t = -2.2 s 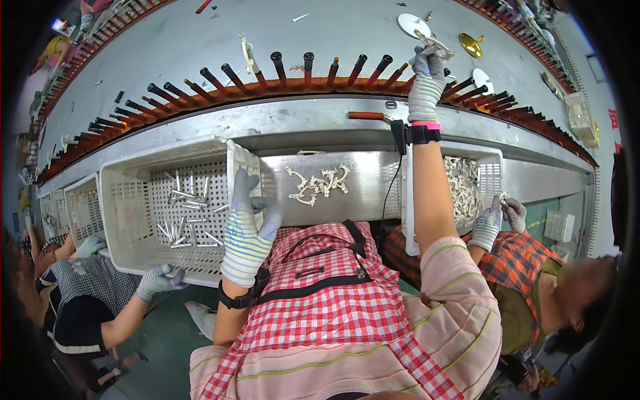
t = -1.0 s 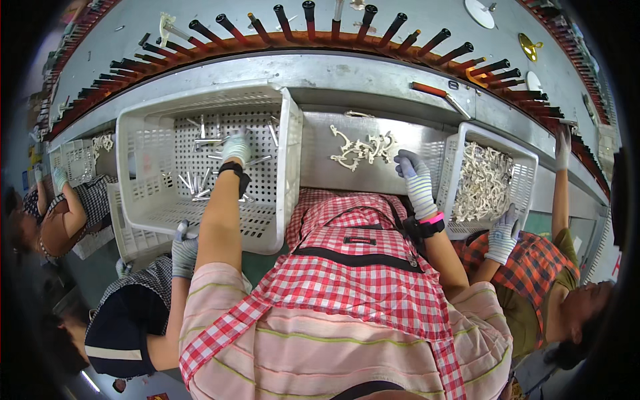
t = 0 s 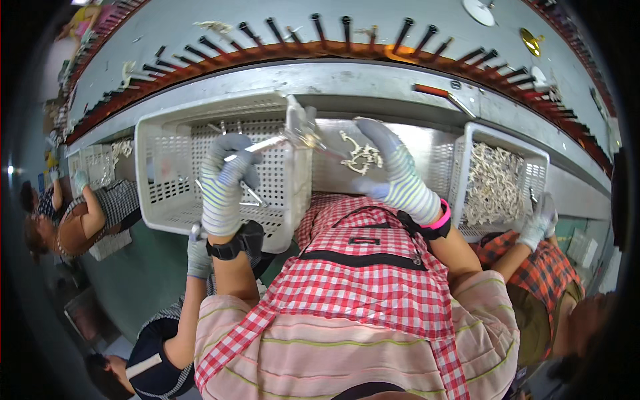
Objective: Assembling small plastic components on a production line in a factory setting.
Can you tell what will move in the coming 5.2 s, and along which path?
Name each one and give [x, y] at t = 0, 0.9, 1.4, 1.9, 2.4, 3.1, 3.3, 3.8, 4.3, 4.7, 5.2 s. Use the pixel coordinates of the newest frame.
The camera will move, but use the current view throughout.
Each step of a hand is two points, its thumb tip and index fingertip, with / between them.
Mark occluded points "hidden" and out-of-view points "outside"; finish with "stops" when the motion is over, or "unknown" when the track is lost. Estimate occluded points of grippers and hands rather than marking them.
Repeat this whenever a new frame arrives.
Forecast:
bunch of silver metal tubes: [262, 148] [439, 141] [448, 146] stops
bunch of silver metal tubes: hidden hidden [228, 141] [198, 120] [411, 170] [477, 175] stops
white plastic ornament: [368, 119] [368, 119] [368, 119] [368, 119] [368, 119] [368, 119] [368, 119] [367, 119] [399, 117] [424, 140] [427, 148]
silver metal tube: hidden [431, 143] [431, 143] [431, 143] [431, 143] [431, 143] [431, 143] [427, 142] [417, 138] [420, 166] [422, 165]
left hand: [246, 153]/[246, 144] [229, 124]/[221, 114] [244, 144]/[245, 138] [206, 133]/[202, 121] [440, 166]/[439, 152] [363, 118]/[361, 114] [339, 139]/[336, 131] [358, 128]/[357, 122] [391, 137]/[390, 125] [404, 168]/[404, 134] [408, 182]/[409, 144]
right hand: [362, 164]/[366, 131] [438, 153]/[457, 144] [425, 206]/[436, 196] [406, 177]/[411, 163] [428, 181]/[414, 172] [488, 197]/[486, 195] [488, 193]/[495, 187] [420, 142]/[436, 142] [420, 146]/[413, 146] [419, 178]/[415, 164] [417, 178]/[419, 166]

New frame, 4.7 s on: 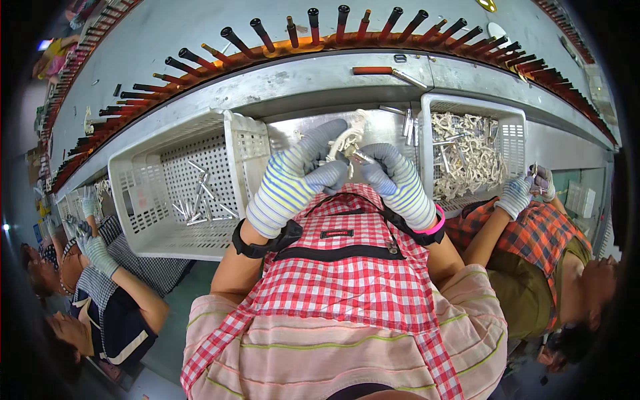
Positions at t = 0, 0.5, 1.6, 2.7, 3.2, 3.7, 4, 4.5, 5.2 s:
bunch of silver metal tubes: hidden hidden hidden hidden [206, 176] [214, 156] [329, 148] [400, 152] [403, 187]
white plastic ornament: [349, 134] [350, 143] [358, 148] outside outside outside hidden hidden hidden
silver metal tube: [364, 157] [361, 157] [360, 161] [393, 4] [331, 4] [331, 4] hidden hidden hidden
left hand: [340, 166]/[339, 129] [346, 180]/[343, 138] [346, 176]/[351, 138] [309, 205]/[297, 163] [212, 176]/[194, 173] [213, 165]/[207, 155] [326, 177]/[313, 131] [227, 212]/[225, 203] [203, 201]/[194, 200]
right hand: [366, 169]/[362, 155] [362, 172]/[363, 157] [365, 172]/[367, 157] [384, 0]/outside [356, 84]/[363, 60] [372, 144]/[377, 126] [312, 172]/[317, 128] [412, 131]/[401, 127] [418, 170]/[405, 167]

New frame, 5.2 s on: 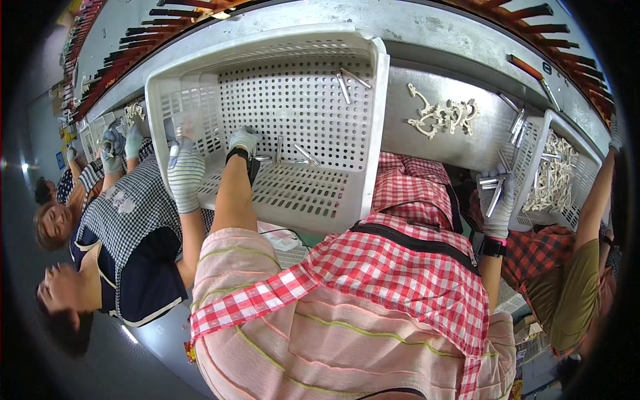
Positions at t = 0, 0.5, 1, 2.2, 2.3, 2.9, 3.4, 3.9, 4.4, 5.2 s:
bunch of silver metal tubes: [493, 188] [488, 192] [484, 184] [542, 170] [542, 170] hidden hidden hidden hidden hidden
bunch of silver metal tubes: [246, 135] [253, 112] [268, 146] [481, 79] [521, 127] [490, 109] [483, 104] stops
bunch of silver metal tubes: hidden hidden hidden hidden hidden hidden hidden hidden [253, 139] [282, 148]
left hand: [259, 136]/[248, 133] [263, 114]/[258, 109] [281, 143]/[275, 142] [456, 65]/[451, 55] [521, 127]/[517, 113] [487, 107]/[474, 74] [257, 115]/[255, 115] [248, 148]/[247, 149] [265, 136]/[262, 143] [288, 156]/[284, 152]
right hand: [512, 177]/[499, 168] [506, 181]/[494, 171] [504, 172]/[490, 162] [553, 196]/[540, 187] [544, 193]/[537, 187] [483, 135]/[473, 129] [489, 133]/[488, 130] [493, 176]/[490, 172] [479, 158]/[473, 155] [467, 151]/[460, 148]

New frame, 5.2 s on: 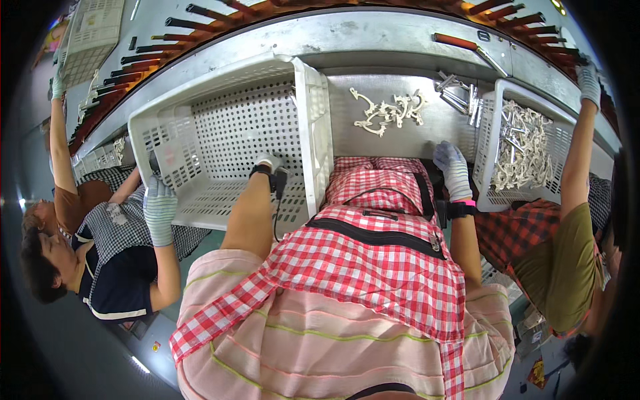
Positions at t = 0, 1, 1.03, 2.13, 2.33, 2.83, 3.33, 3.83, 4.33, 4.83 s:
bunch of silver metal tubes: [272, 160] [422, 138] [426, 141] hidden hidden hidden hidden hidden hidden hidden
white plastic ornament: hidden hidden hidden [375, 107] [381, 105] [370, 81] [412, 108] [412, 86] [437, 100] [436, 109]
silver metal tube: hidden hidden hidden [407, 102] [419, 99] [458, 103] [449, 101] [429, 127] [422, 118] [421, 124]
left hand: [278, 167]/[274, 163] [405, 139]/[426, 121] [409, 149]/[429, 127] [380, 90]/[379, 88] [399, 91]/[397, 79] [394, 93]/[393, 89] [417, 144]/[412, 115] [403, 125]/[406, 95] [420, 145]/[436, 94] [416, 148]/[433, 98]
right hand: [448, 144]/[442, 142] [422, 152]/[428, 106] [425, 153]/[429, 111] [405, 102]/[411, 109] [417, 105]/[412, 104] [450, 118]/[450, 109] [445, 125]/[446, 99] [440, 148]/[444, 120] [435, 145]/[435, 124] [433, 148]/[430, 130]

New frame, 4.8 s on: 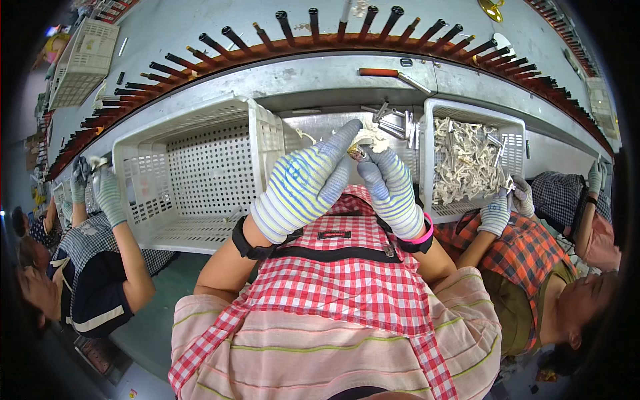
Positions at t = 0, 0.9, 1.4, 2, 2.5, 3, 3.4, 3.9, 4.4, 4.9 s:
white plastic ornament: [370, 137] [479, 24] [419, 5] [295, 7] stops
silver metal tube: [358, 153] [468, 34] [411, 15] [293, 15] [293, 15] [293, 15] [293, 15] [293, 15] hidden hidden
white plastic ornament: hidden hidden hidden [316, 153] [336, 115] [334, 107] [320, 121] [356, 114] [368, 119] [370, 122]
silver metal tube: hidden hidden hidden hidden [386, 123] [377, 127] [392, 136] [374, 141] stops
left hand: [346, 166]/[353, 122] [286, 145]/[252, 103] [333, 144]/[331, 126] [302, 139]/[301, 136] [332, 118]/[328, 114] [344, 122]/[345, 122] [340, 128]/[352, 121] [346, 143]/[348, 132] [355, 153]/[357, 151] [354, 156]/[355, 147]
right hand: [363, 164]/[357, 150] [472, 32]/[468, 23] [411, 28]/[413, 19] [389, 118]/[396, 116] [387, 121]/[391, 121] [400, 140]/[388, 139] [406, 148]/[387, 142] [403, 152]/[386, 142] [394, 155]/[388, 136] [389, 161]/[388, 141]

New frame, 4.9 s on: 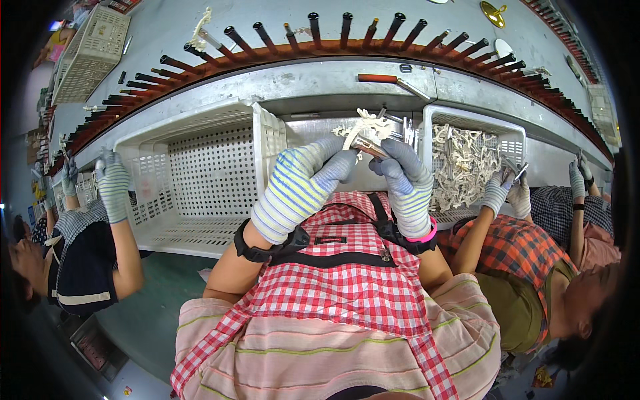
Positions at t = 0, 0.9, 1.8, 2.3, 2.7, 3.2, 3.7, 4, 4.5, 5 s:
white plastic ornament: [367, 127] [341, 159] outside [257, 15] stops
silver metal tube: [371, 149] [337, 177] [320, 15] [263, 27] [263, 27] [263, 27] [263, 27] [263, 27] hidden hidden
white plastic ornament: hidden [317, 167] [317, 167] [317, 167] [324, 168] [320, 151] [353, 106] [361, 130] [352, 124] [359, 121]
silver metal tube: hidden hidden hidden hidden hidden [382, 124] [395, 116] [378, 126] [385, 115] [353, 138]
left hand: [350, 160]/[351, 151] [310, 94]/[351, 97] [188, 164]/[220, 124] [289, 148]/[289, 125] [326, 162]/[324, 156] [318, 150]/[311, 147] [353, 119]/[350, 119] [355, 144]/[347, 137] [340, 148]/[340, 123] [336, 145]/[342, 111]
right hand: [385, 165]/[384, 145] [347, 188]/[347, 174] [316, 13]/[314, 7] [352, 140]/[350, 136] [383, 130]/[389, 124] [376, 124]/[379, 124] [401, 126]/[394, 120] [374, 138]/[372, 121] [374, 128]/[368, 118] [359, 152]/[355, 141]

